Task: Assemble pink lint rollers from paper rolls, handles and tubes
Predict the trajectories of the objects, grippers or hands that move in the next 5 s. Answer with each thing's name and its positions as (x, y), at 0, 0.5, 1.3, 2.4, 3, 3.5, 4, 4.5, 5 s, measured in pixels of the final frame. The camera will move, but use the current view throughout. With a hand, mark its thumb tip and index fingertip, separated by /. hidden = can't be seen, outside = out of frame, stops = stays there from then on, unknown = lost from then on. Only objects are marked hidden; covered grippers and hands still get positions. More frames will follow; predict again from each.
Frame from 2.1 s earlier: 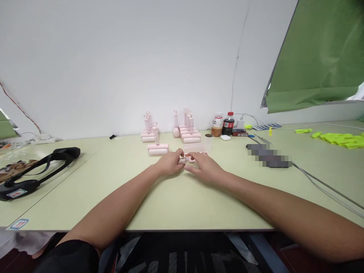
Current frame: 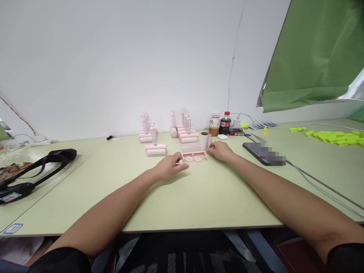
pink heart-topped handle insert: (181, 162) (191, 165) (192, 162) (207, 153) (206, 153) hidden hidden hidden hidden
pink roller head frame: (156, 147) (156, 147) (156, 147) (156, 147) (156, 147) (156, 147) (163, 146) (187, 145) (169, 135)
translucent roller cover: (156, 152) (156, 152) (156, 152) (156, 152) (156, 152) (156, 152) (164, 152) (195, 151) (196, 148)
white paper roll: (156, 152) (156, 152) (156, 152) (156, 152) (156, 152) (156, 152) (163, 151) (193, 152) (176, 139)
clear pink handle tube: (154, 137) (154, 137) (154, 137) (154, 137) (154, 137) (154, 137) (158, 137) (172, 138) (152, 131)
pink heart-topped handle insert: (152, 127) (152, 127) (152, 127) (152, 127) (152, 127) (152, 127) (156, 128) (159, 129) (137, 125)
left hand: (187, 165)/(181, 166) (197, 173)/(197, 164) (197, 166)/(200, 154) (190, 170)/(190, 165) (189, 170)/(191, 163) (155, 143)/(148, 136) (159, 149)/(157, 146) (185, 151)/(182, 150) (169, 136)/(168, 138)
right hand: (208, 150)/(210, 150) (193, 158)/(191, 169) (192, 163)/(192, 165) (208, 153)/(212, 155) (206, 158)/(211, 162) (201, 158)/(209, 160) (192, 165)/(198, 168) (187, 162)/(185, 156) (195, 150)/(193, 146)

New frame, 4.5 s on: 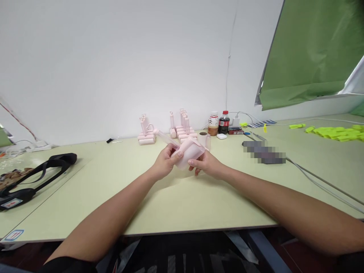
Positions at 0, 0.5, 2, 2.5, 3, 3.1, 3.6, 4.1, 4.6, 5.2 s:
pink roller head frame: (183, 147) (165, 137) (181, 144) (169, 169) (171, 175) (169, 174) (167, 177) (141, 173) (136, 170) (125, 163)
translucent roller cover: (192, 152) (194, 149) hidden hidden (171, 152) stops
white paper roll: (189, 153) (173, 140) (190, 144) (177, 163) (176, 167) (175, 166) (172, 160) (176, 161) (176, 163) (177, 165)
clear pink handle tube: (168, 140) (149, 134) (165, 147) (157, 179) (160, 192) (157, 192) (158, 197) (132, 189) hidden hidden
pink heart-topped handle insert: (155, 131) (134, 128) (148, 147) (142, 189) (148, 214) (144, 214) (147, 219) (122, 206) hidden hidden
left hand: (184, 152)/(181, 151) (167, 138)/(166, 140) (186, 161)/(178, 169) (176, 163)/(171, 155) (173, 160)/(163, 158) (171, 159)/(161, 157) (167, 168)/(163, 160) (137, 170)/(140, 164) (158, 152)/(160, 150) (165, 163)/(168, 161)
right hand: (186, 163)/(184, 157) (193, 151)/(192, 146) (182, 149)/(186, 148) (174, 174)/(176, 170) (172, 170)/(175, 173) (170, 168)/(172, 173) (171, 165)/(174, 168) (175, 168)/(177, 164) (175, 171)/(176, 165) (177, 172)/(176, 166)

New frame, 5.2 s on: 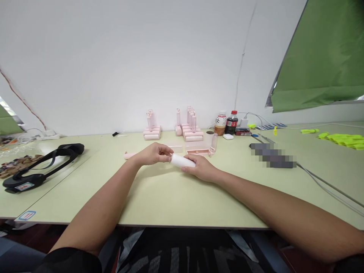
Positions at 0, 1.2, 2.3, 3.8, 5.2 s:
pink roller head frame: (130, 155) (130, 155) (130, 155) (130, 155) (169, 159)
white paper roll: (183, 162) (184, 158) (175, 147) (157, 142) (157, 142)
clear pink handle tube: hidden hidden hidden (133, 165) (178, 165)
pink heart-topped handle insert: hidden hidden hidden (129, 176) (198, 185)
round pink end cap: (171, 158) (166, 164) stops
left hand: (170, 159)/(173, 157) (175, 154)/(173, 153) (169, 141)/(165, 145) (184, 164)/(182, 167) (177, 151)/(170, 156)
right hand: (182, 169)/(181, 163) (184, 157)/(185, 162) (189, 163)/(184, 152) (192, 168)/(184, 151) (179, 178)/(178, 174)

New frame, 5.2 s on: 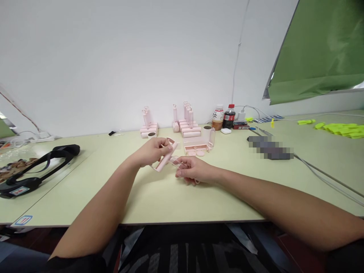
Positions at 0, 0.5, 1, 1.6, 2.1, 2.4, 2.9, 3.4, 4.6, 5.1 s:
pink roller head frame: (166, 156) (174, 164) (175, 158) (165, 143) (174, 149) (175, 149) hidden hidden (171, 150) (171, 150)
clear pink handle tube: (176, 162) (185, 166) (186, 163) (186, 163) (184, 171) (184, 170) (188, 158) (175, 149) (155, 144) (155, 144)
pink heart-topped handle insert: (197, 181) hidden hidden (204, 177) (203, 177) (202, 178) (201, 178) (191, 169) (182, 167) (182, 169)
left hand: (175, 148)/(168, 153) (180, 164)/(179, 167) (184, 161)/(181, 159) (171, 141)/(167, 142) (172, 149)/(172, 150) (171, 149)/(172, 149) (190, 152)/(180, 159) (178, 142)/(172, 149) (160, 146)/(154, 145) (170, 143)/(166, 147)
right hand: (177, 175)/(176, 171) (186, 177)/(186, 176) (186, 176)/(186, 176) (191, 179)/(187, 178) (191, 186)/(184, 185) (191, 186)/(184, 184) (182, 171)/(186, 169) (178, 167)/(188, 169) (183, 172)/(184, 175) (182, 173)/(188, 175)

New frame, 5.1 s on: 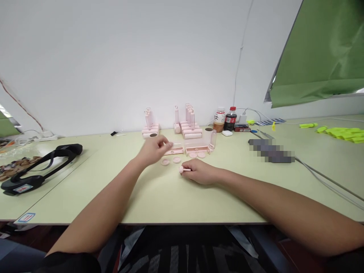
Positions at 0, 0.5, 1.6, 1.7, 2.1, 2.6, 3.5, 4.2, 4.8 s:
pink heart-topped handle insert: (183, 170) (168, 160) (151, 154) (152, 156) (150, 153) stops
left hand: (171, 144)/(168, 148) (167, 168)/(163, 167) (154, 158)/(148, 154) (155, 156)/(145, 157) (150, 156)/(145, 157) (146, 156)/(145, 154) (161, 163)/(160, 161) (166, 156)/(165, 160) (166, 153)/(163, 149)
right hand: (183, 174)/(189, 177) (182, 173)/(181, 178) (183, 176)/(181, 179) (183, 176)/(181, 179) (183, 176)/(181, 179) (183, 176)/(182, 179) (182, 170)/(176, 166) (180, 171)/(177, 170) (181, 166)/(176, 164)

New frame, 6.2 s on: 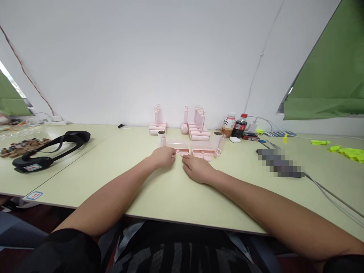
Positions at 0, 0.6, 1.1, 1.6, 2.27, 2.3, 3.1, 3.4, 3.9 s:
pink lint roller with heart handle: (158, 128) (158, 128) (158, 128) (158, 128) (154, 117) (154, 114) (209, 137) (189, 127) (178, 143)
translucent roller cover: (155, 133) (155, 133) (155, 133) (155, 133) (154, 121) (155, 118) (223, 140) (228, 135) (201, 160)
left hand: (174, 158)/(173, 159) (174, 158)/(174, 159) (176, 147)/(177, 148) (153, 119)/(157, 105) (152, 101)/(149, 100) (151, 96)/(148, 95) (225, 137)/(222, 139) (190, 121)/(188, 128) (181, 135)/(179, 142)
right hand: (184, 166)/(183, 167) (202, 120)/(200, 116) (202, 117)/(201, 111) (195, 138)/(189, 135) (196, 168)/(190, 167) (196, 167)/(191, 166) (219, 145)/(215, 137) (224, 136)/(219, 128) (205, 167)/(200, 156)

